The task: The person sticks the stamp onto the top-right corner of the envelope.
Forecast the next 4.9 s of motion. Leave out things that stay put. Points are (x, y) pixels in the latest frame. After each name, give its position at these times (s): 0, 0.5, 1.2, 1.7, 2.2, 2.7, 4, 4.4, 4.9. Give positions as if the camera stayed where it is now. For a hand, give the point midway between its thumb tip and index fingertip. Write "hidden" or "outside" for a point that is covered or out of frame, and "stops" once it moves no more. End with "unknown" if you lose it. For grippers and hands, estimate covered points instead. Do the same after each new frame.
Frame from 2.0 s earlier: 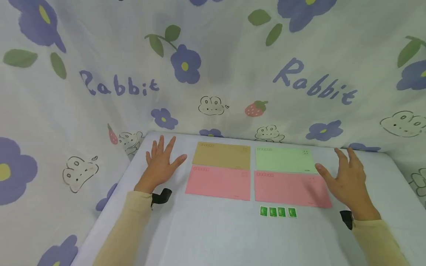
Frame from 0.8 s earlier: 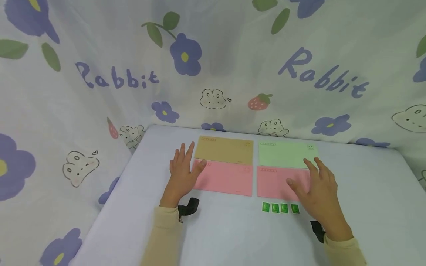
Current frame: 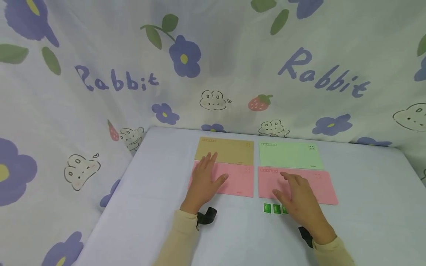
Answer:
green postage stamp: (268, 208) (268, 208) (268, 208) (268, 208) (268, 208) (267, 209) (265, 202) stops
left hand: (214, 165) (218, 170) (221, 175) (220, 179) stops
right hand: (272, 184) (266, 191) (262, 201) (265, 205) (265, 209) (265, 210) (264, 203) stops

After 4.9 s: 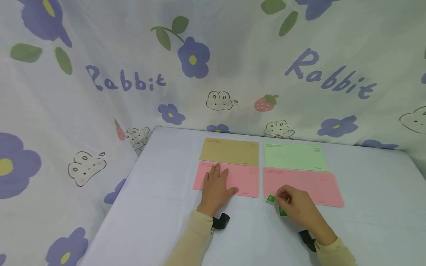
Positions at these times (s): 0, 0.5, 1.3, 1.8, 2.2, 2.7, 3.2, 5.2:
green postage stamp: (271, 199) (270, 190) (264, 179) (260, 173) (258, 170) (256, 168) stops
right hand: (270, 200) (269, 190) (262, 176) (258, 171) (256, 167) (254, 165) (252, 165) (251, 167)

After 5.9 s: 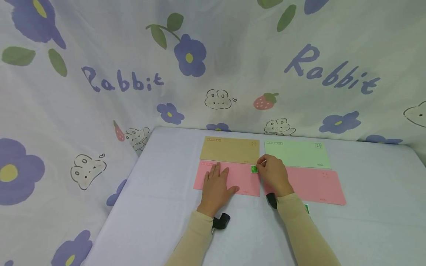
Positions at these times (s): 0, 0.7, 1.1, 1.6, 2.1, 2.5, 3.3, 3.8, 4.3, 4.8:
right hand: (252, 166) (253, 164) (253, 162) (253, 161) (256, 161) (263, 163) (283, 172) (290, 178) (291, 186) (288, 192)

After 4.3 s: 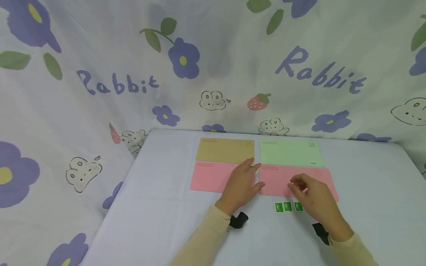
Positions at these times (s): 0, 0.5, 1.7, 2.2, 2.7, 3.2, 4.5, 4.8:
green postage stamp: (279, 207) (279, 207) (279, 207) (279, 207) (279, 206) (279, 206) (283, 196) (286, 194)
left hand: (255, 175) (264, 178) (266, 183) (266, 186) unknown
right hand: (285, 184) (282, 190) (272, 203) (274, 205) (275, 207) (275, 206) (280, 198) (283, 195)

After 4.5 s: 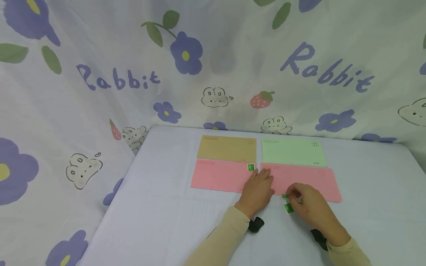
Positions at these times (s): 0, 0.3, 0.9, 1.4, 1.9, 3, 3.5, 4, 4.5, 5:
green postage stamp: (286, 196) (288, 195) (294, 191) (299, 187) (310, 182) (320, 177) (321, 175) stops
right hand: (283, 198) (285, 195) (292, 192) (297, 188) (309, 184) (319, 177) (321, 177) stops

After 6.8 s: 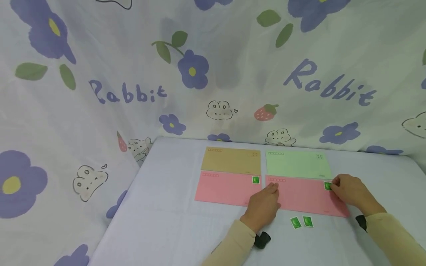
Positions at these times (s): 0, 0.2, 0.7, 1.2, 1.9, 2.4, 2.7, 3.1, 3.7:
left hand: (273, 200) (273, 200) (273, 200) (273, 200) (273, 200) (274, 201) (276, 199) (273, 193) (271, 188)
right hand: (330, 188) (330, 188) (330, 186) (329, 185) (329, 182) (318, 185) (313, 185) (309, 190) (304, 195)

